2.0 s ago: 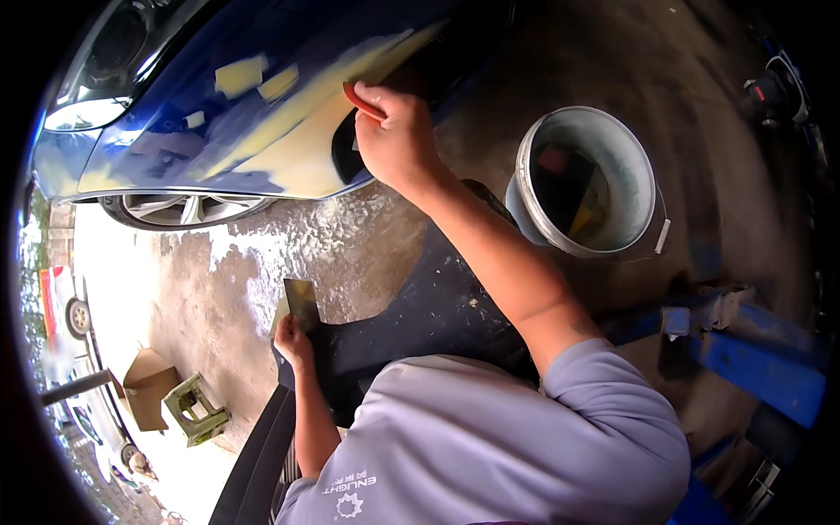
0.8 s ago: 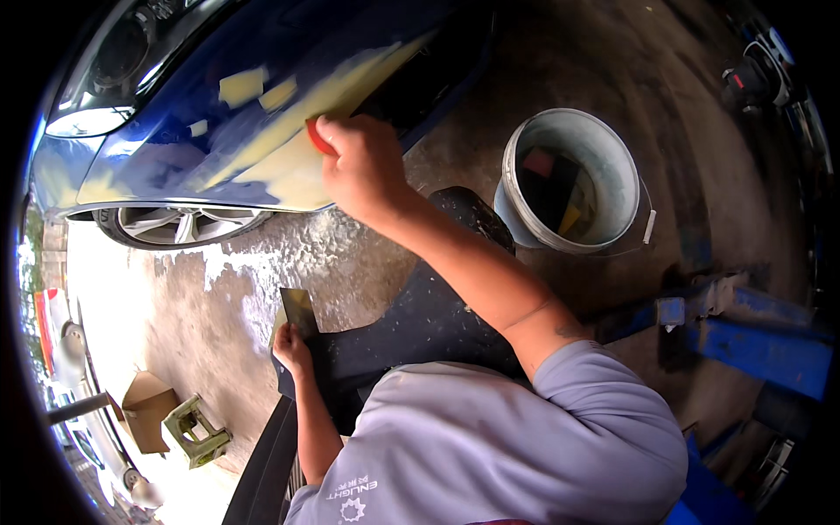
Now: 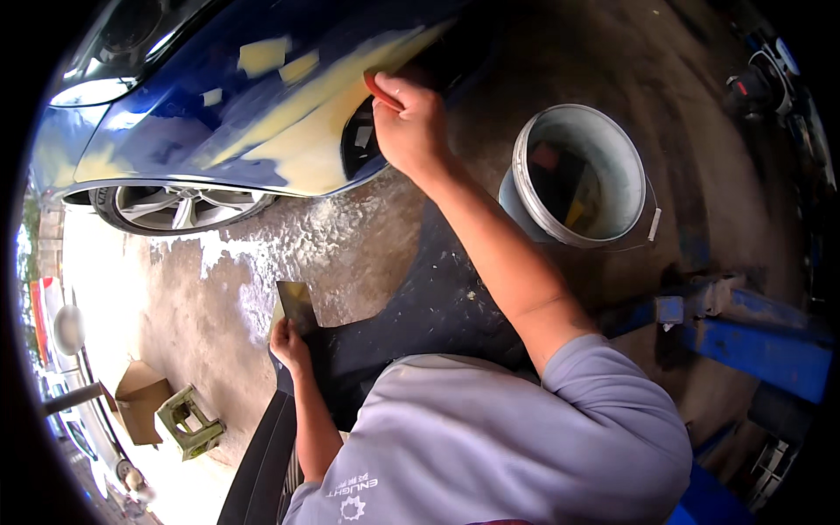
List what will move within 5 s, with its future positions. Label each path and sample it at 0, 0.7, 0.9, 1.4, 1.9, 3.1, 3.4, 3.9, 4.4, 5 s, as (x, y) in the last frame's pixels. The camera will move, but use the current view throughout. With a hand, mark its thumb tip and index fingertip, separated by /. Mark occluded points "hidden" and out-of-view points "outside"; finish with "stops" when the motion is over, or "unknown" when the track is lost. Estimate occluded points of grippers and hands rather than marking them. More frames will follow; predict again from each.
orange plastic spreader: (382, 91) (405, 171) (442, 213) (481, 242) (471, 235) (399, 108) (479, 33) (383, 168) (425, 108) (390, 199)
metal scraper plates with yellow putty: (295, 307) (338, 268) (387, 252) (411, 256) (436, 288) (339, 309) (341, 304) (331, 303) (323, 277) (329, 273)
left hand: (290, 322)/(288, 320) (320, 289)/(320, 282) (355, 268)/(358, 259) (383, 266)/(387, 257) (405, 278)/(417, 276) (324, 316)/(333, 317) (323, 313)/(331, 312) (315, 317)/(321, 312) (306, 300)/(308, 290) (318, 303)/(318, 298)
right hand: (379, 94)/(377, 79) (396, 183)/(381, 158) (439, 241)/(411, 203) (474, 260)/(453, 226) (485, 251)/(457, 201) (388, 110)/(392, 91) (470, 34)/(478, 24) (376, 175)/(372, 163) (420, 110)/(413, 106) (386, 206)/(380, 200)

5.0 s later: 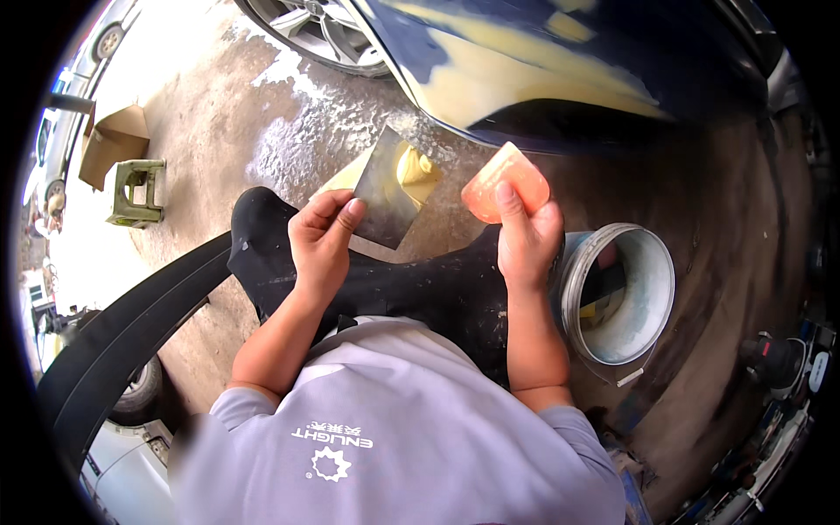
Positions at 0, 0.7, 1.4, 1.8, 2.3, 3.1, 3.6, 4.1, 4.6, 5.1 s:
orange plastic spreader: (505, 184) (412, 178) (443, 61) (425, 45) (423, 52) (401, 94) (274, 73) (438, 82) (442, 54) (425, 89)
metal scraper plates with yellow putty: (391, 188) (276, 84) (179, 21) (188, 19) (201, 22) (220, 15) (252, 34) (213, 9) (231, 6) (231, 12)
left hand: (358, 204)/(360, 199) (254, 127)/(245, 117) (157, 53)/(160, 44) (165, 48)/(168, 41) (171, 46)/(175, 36) (196, 48)/(194, 37) (234, 67)/(228, 61) (187, 51)/(188, 37) (200, 46)/(200, 33) (201, 46)/(200, 33)
right hand: (498, 187)/(495, 176) (407, 189)/(410, 167) (452, 78)/(447, 53) (432, 58)/(430, 35) (434, 66)/(426, 34) (397, 95)/(399, 86) (292, 66)/(263, 57) (446, 86)/(442, 67) (450, 69)/(446, 43) (434, 100)/(428, 82)

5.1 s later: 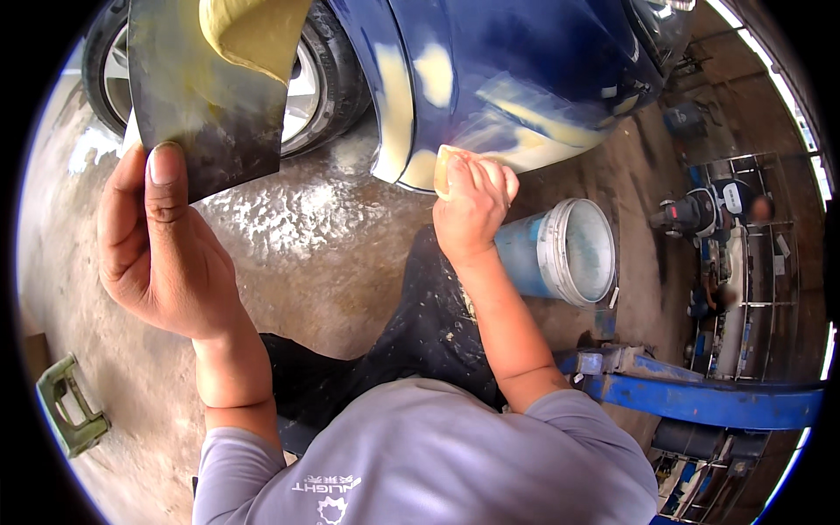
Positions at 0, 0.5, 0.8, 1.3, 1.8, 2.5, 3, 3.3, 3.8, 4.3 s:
orange plastic spreader: (445, 171) (488, 170) (513, 148) (460, 168) (483, 175) (490, 164) (467, 187) (535, 160) (505, 168) (465, 191)
metal scraper plates with yellow putty: (213, 87) (211, 86) (215, 84) (227, 90) (213, 98) (233, 87) (222, 104) (230, 101) (241, 94) (230, 108)
left hand: (159, 168)/(145, 140) (161, 181)/(142, 152) (163, 179)/(144, 150) (173, 176)/(157, 148) (168, 192)/(152, 163) (184, 170)/(168, 141) (173, 190)/(163, 159) (179, 191)/(166, 162) (191, 173)/(176, 148) (180, 191)/(172, 162)
right hand: (456, 179)/(451, 163) (492, 174)/(493, 158) (521, 161)/(521, 145) (473, 177)/(467, 160) (493, 181)/(489, 167) (500, 173)/(496, 160) (475, 188)/(472, 181) (540, 171)/(543, 158) (513, 177)/(512, 164) (475, 191)/(471, 187)

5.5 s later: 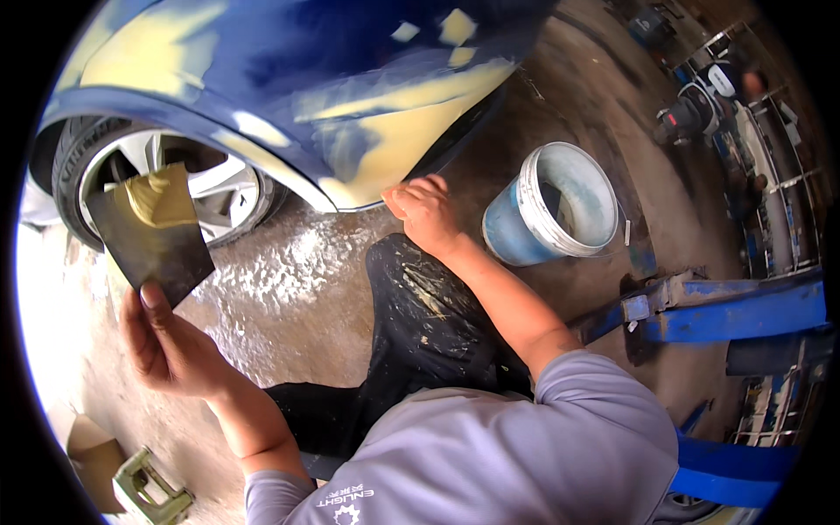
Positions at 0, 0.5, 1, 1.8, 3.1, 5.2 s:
orange plastic spreader: (394, 201) (483, 115) (451, 117) (467, 129) (467, 206) (459, 204)
metal scraper plates with yellow putty: (151, 234) (167, 230) (158, 233) (172, 231) (371, 280) (354, 308)
left hand: (145, 295)/(134, 285) (161, 290)/(148, 283) (154, 295)/(140, 286) (166, 289)/(150, 284) (330, 300)/(335, 292) (330, 328)/(331, 317)
right hand: (404, 200)/(394, 196) (472, 121)/(474, 96) (446, 128)/(450, 107) (456, 136)/(463, 116) (461, 224)/(452, 215) (452, 211)/(435, 195)

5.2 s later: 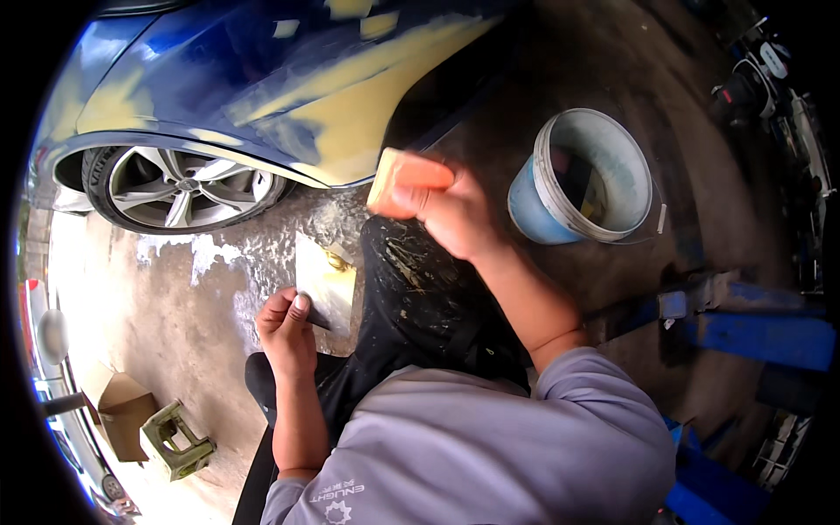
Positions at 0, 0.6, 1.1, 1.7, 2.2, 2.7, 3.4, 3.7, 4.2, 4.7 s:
orange plastic spreader: (408, 181) (465, 60) (342, 273) (492, 62) (438, 94) (438, 170) (310, 263) (258, 289) (215, 218) (188, 172)
metal scraper plates with yellow putty: (324, 282) (304, 286) (306, 294) (292, 296) (301, 292) (296, 284) (208, 295) (200, 309) (174, 319) (153, 318)
left hand: (299, 300)/(302, 290) (287, 306)/(286, 297) (284, 309)/(287, 298) (277, 315)/(278, 306) (284, 308)/(288, 301) (274, 306)/(275, 298) (196, 311)/(201, 305) (195, 327)/(198, 321) (170, 338)/(171, 333) (149, 340)/(150, 337)
right hand: (397, 190)/(383, 173) (456, 68)/(457, 48) (341, 290)/(322, 279) (481, 53)/(485, 45) (430, 93)/(433, 80) (435, 165)/(432, 148) (309, 269)/(309, 249) (256, 297)/(255, 276) (208, 229)/(214, 206) (184, 178)/(191, 172)

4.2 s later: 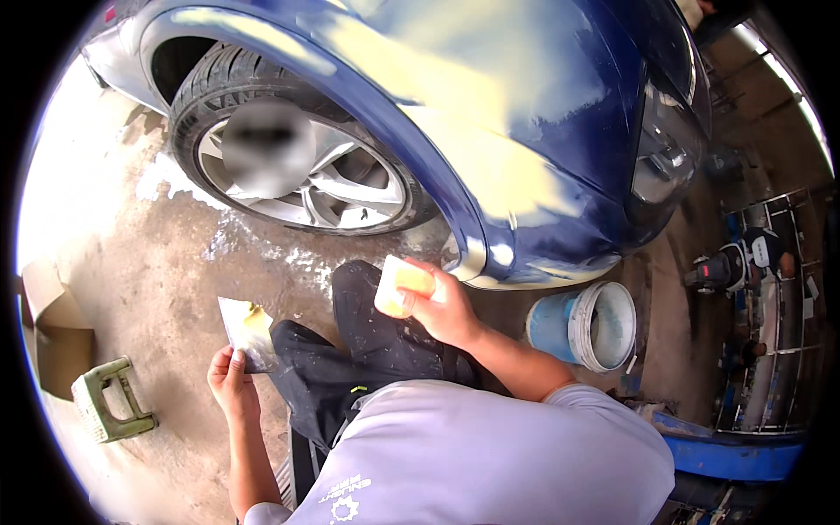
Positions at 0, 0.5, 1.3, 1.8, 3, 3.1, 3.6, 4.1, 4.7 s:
orange plastic spreader: (404, 286) (422, 239) (435, 255) (435, 242) (468, 319) (475, 319) (529, 301) (534, 289) (501, 282)
metal scraper plates with yellow putty: (248, 333) (232, 330) (265, 248) (300, 215) (325, 234) (330, 234) (334, 270) (318, 265) (306, 255)
left hand: (237, 353)/(238, 346) (224, 357)/(220, 350) (239, 253)/(240, 255) (266, 215)/(272, 218) (297, 237)/(301, 239) (299, 238)/(305, 241) (319, 264)/(321, 265) (306, 256)/(306, 258) (291, 249)/(291, 253)
right hand: (399, 296)/(399, 268) (414, 242)/(423, 241) (426, 259)/(429, 246) (425, 247)/(432, 235) (464, 320)/(476, 313) (472, 319)/(485, 313) (519, 301)/(528, 293) (521, 295)/(532, 283) (494, 287)/(506, 276)

